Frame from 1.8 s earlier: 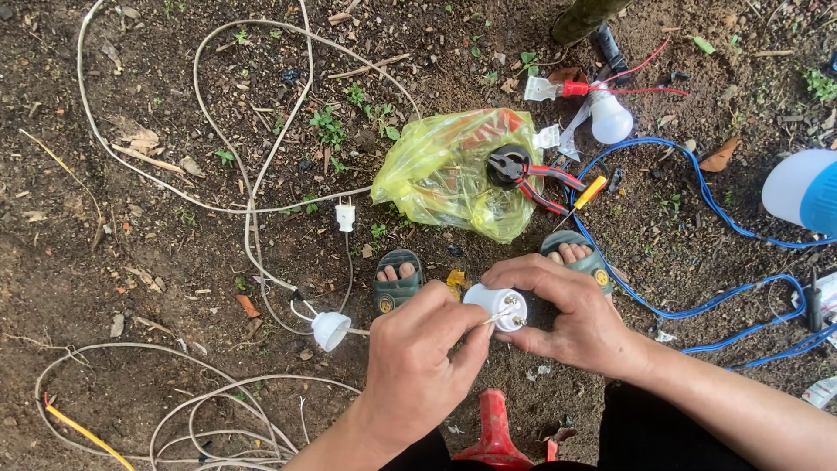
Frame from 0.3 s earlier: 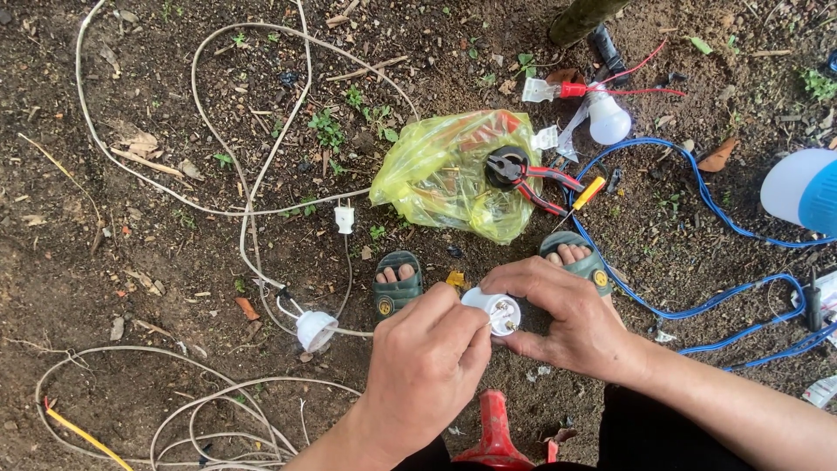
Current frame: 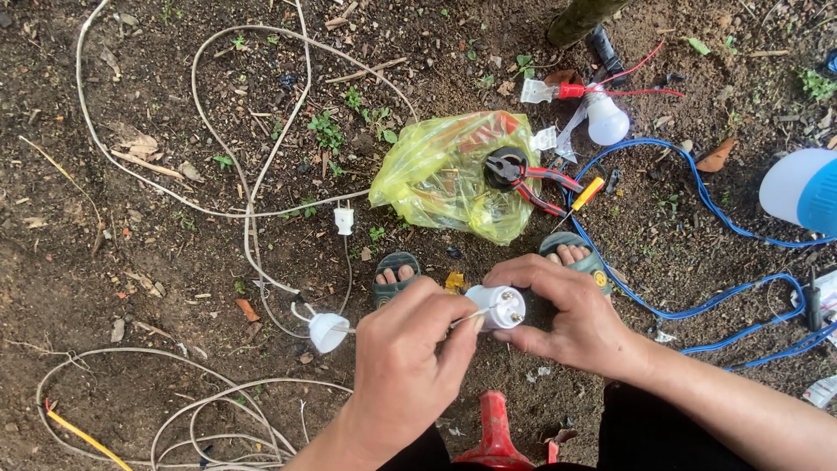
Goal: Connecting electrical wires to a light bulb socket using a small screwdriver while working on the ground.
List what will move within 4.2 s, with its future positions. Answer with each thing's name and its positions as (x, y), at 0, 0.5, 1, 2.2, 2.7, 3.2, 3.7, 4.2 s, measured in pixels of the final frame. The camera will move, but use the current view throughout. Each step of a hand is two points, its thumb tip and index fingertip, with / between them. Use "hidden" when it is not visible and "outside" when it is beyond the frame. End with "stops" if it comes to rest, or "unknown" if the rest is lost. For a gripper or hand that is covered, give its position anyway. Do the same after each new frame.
white light bulb socket: (497, 307) (512, 304) (517, 288) (491, 287) (489, 287) (487, 288) (484, 288) (482, 295)
long white electrical cable: (247, 245) (259, 243) (254, 244) (276, 244) (270, 244) (268, 245) (264, 246) (259, 249)
white socket cap: (328, 331) hidden hidden hidden (366, 360) stops
left hand: (478, 311)/(473, 313) (448, 299)/(469, 279) (436, 301)/(445, 287) (479, 324)/(471, 335) (475, 326)/(470, 336) (475, 325)/(465, 337) (473, 322)/(470, 331) (478, 318)/(471, 333)
right hand: (494, 334)/(491, 287) (514, 334)/(513, 283) (516, 317)/(517, 267) (496, 303)/(496, 270) (494, 311)/(496, 273) (493, 314)/(489, 275) (494, 317)/(487, 276) (491, 322)/(485, 279)

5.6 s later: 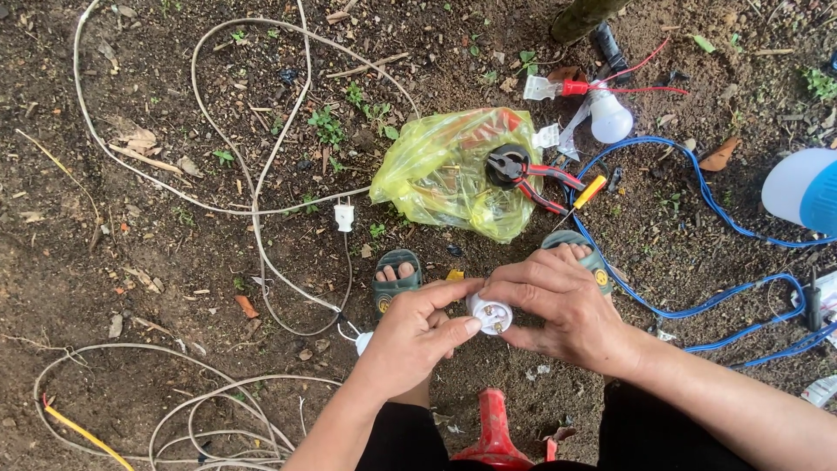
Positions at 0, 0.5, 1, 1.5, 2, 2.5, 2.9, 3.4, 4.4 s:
white light bulb socket: (490, 311) (480, 293) (470, 280) (461, 275) (440, 264) (434, 261) (416, 259) (417, 249) (414, 250)
yellow and red screwdriver: (586, 196) (586, 196) (584, 200) (593, 208) (576, 299) (573, 298) (534, 316) stops
left hand: (481, 327)/(490, 285) (466, 312)/(470, 272) (455, 305)/(451, 260) (463, 305)/(450, 241) (455, 300)/(426, 228) (455, 296)/(424, 226) (421, 275)/(405, 239) (424, 285)/(400, 229) (429, 277)/(397, 231)
right hand: (492, 328)/(481, 291) (500, 304)/(489, 256) (602, 191)/(595, 187) (604, 218)/(612, 199) (621, 321)/(615, 284) (618, 316)/(611, 287) (571, 340)/(557, 315) (565, 353)/(551, 309) (556, 349)/(549, 329)

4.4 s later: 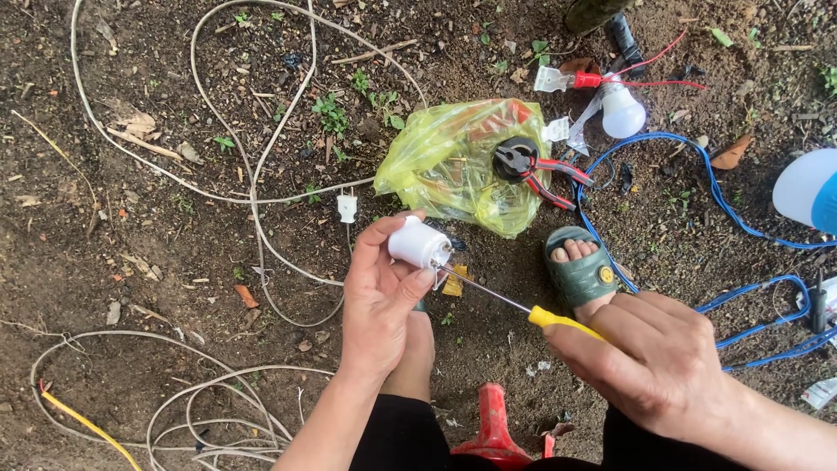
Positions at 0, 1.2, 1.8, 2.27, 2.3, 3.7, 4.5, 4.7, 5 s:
yellow and red screwdriver: (540, 317) (551, 299) (546, 298) (547, 296) (547, 297) (544, 297) (525, 293) (529, 308) (500, 281)
left hand: (435, 273)/(403, 224) (453, 281)/(423, 221) (455, 279)/(426, 221) (454, 279)/(426, 221) (455, 279)/(426, 221) (452, 277)/(426, 221) (451, 278)/(425, 225) (450, 279)/(426, 227) (453, 278)/(424, 216)
right hand: (564, 349)/(558, 329) (572, 317)/(562, 300) (564, 320)/(555, 297) (577, 319)/(558, 300) (578, 319)/(558, 301) (538, 309)/(551, 289) (532, 312)/(528, 289) (521, 314)/(504, 316) (538, 308)/(514, 282)

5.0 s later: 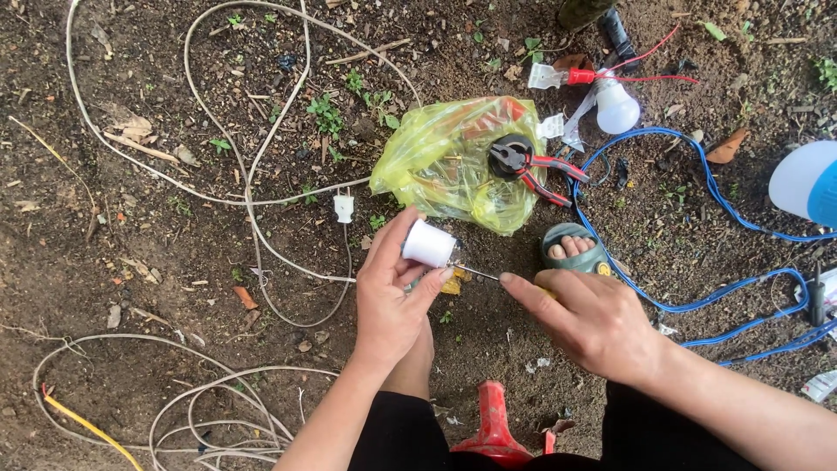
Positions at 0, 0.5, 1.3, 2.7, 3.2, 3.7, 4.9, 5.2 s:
white light bulb socket: (429, 245) (430, 246) (430, 243) (423, 246) (426, 260) (412, 260) (414, 267) (422, 273)
yellow and red screwdriver: (494, 277) (497, 284) (476, 273) (474, 273) (476, 272) (473, 269) (471, 276) (481, 284)
long white electrical cable: (260, 235) (259, 237) (258, 234) (258, 237) (266, 234) (284, 233) (286, 232) (292, 232)
left hand: (449, 275)/(419, 214) (449, 274)/(418, 214) (452, 271)/(421, 209) (444, 273)/(412, 219) (437, 277)/(439, 240) (417, 280)/(415, 245) (416, 295)/(415, 254) (419, 298)/(415, 268)
right hand: (534, 304)/(509, 278) (522, 300)/(492, 277) (524, 297)/(487, 277) (445, 268)/(440, 275) (446, 273)/(440, 277) (436, 276)/(430, 274) (437, 275)/(428, 276) (444, 292)/(442, 290)

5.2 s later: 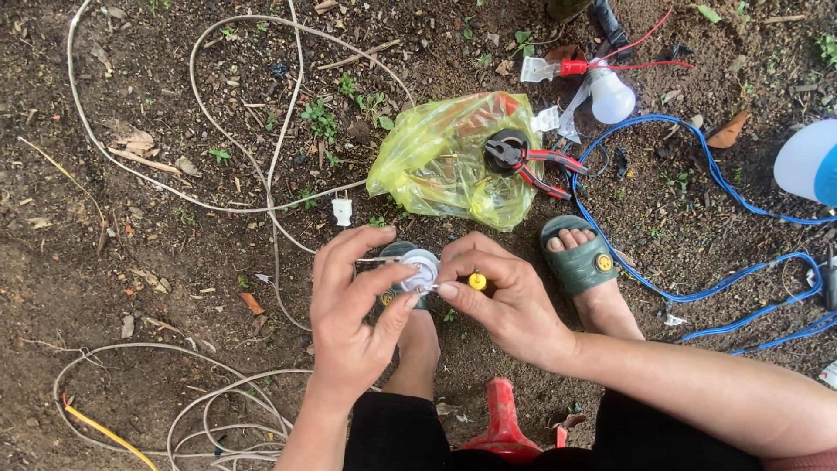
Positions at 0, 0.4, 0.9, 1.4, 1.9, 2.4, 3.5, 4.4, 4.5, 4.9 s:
white light bulb socket: (417, 271) (425, 273) (421, 276) (423, 278) (418, 269) (419, 272) (421, 283) (428, 276) (428, 276) (382, 253)
yellow and red screwdriver: (477, 280) (477, 286) (478, 292) (488, 282) (480, 275) (474, 278) (476, 281) (483, 286) (483, 286) (486, 265)
long white electrical cable: (286, 235) (292, 229) (295, 227) (295, 232) (297, 232) (307, 229) (304, 231) (298, 234) (296, 234) (279, 237)
left hand: (414, 296)/(410, 266) (427, 292)/(418, 281) (423, 297)/(420, 296) (439, 304)/(427, 244) (438, 306)/(429, 275) (433, 311)/(427, 274) (423, 316)/(441, 289) (439, 297)/(451, 257) (438, 298)/(450, 260) (399, 274)/(397, 234)
right hand: (440, 288)/(438, 287) (441, 293)/(438, 292) (445, 298)/(435, 294) (450, 292)/(448, 292) (445, 296)/(452, 304) (438, 302)/(446, 307) (437, 306)/(448, 312) (442, 302)/(447, 303) (442, 303)/(447, 303) (475, 279)/(464, 263)

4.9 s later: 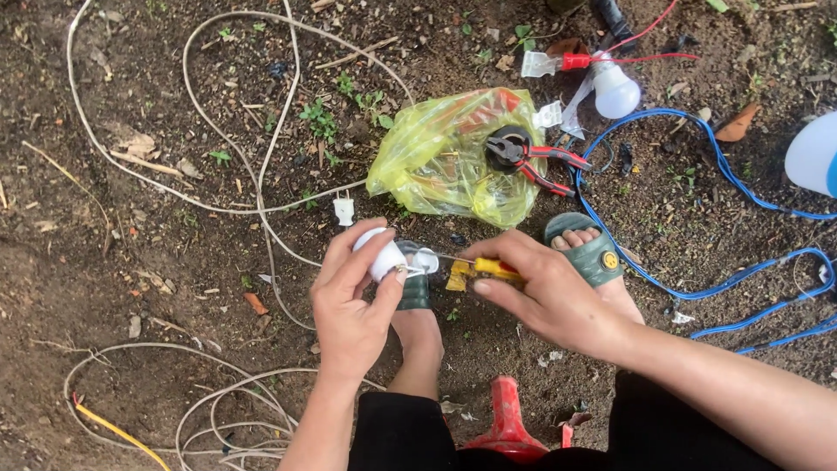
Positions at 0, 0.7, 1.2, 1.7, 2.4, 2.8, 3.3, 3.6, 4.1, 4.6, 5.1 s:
white light bulb socket: (381, 255) (366, 252) (369, 251) (384, 249) (400, 243) (398, 242) (392, 242) (392, 240) (391, 240) (394, 240) (402, 242)
yellow and red screwdriver: (487, 266) (489, 283) (489, 285) (498, 289) (501, 280) (499, 271) (495, 268) (495, 267) (493, 273) (485, 290) (451, 265)
long white electrical cable: (277, 241) (262, 248) (265, 246) stops
white socket cap: (424, 262) (404, 254) (407, 252) (411, 251) hidden hidden hidden hidden hidden hidden hidden
left hand: (399, 276)/(396, 236) (388, 267)/(380, 231) (392, 264)/(385, 229) (401, 261)/(398, 231) (410, 254)/(409, 226) (409, 252)/(406, 226) (405, 251)/(402, 225) (405, 253)/(402, 227) (405, 251)/(403, 224) (406, 250)/(405, 224) (415, 251)/(414, 224)
right hand: (475, 280)/(464, 263) (489, 290)/(468, 270) (491, 290)/(470, 268) (504, 292)/(492, 272) (494, 286)/(493, 274) (499, 285)/(496, 260) (493, 277)/(490, 256) (496, 276)/(495, 266) (492, 283)/(489, 275) (488, 296)/(461, 270) (491, 295)/(462, 268)

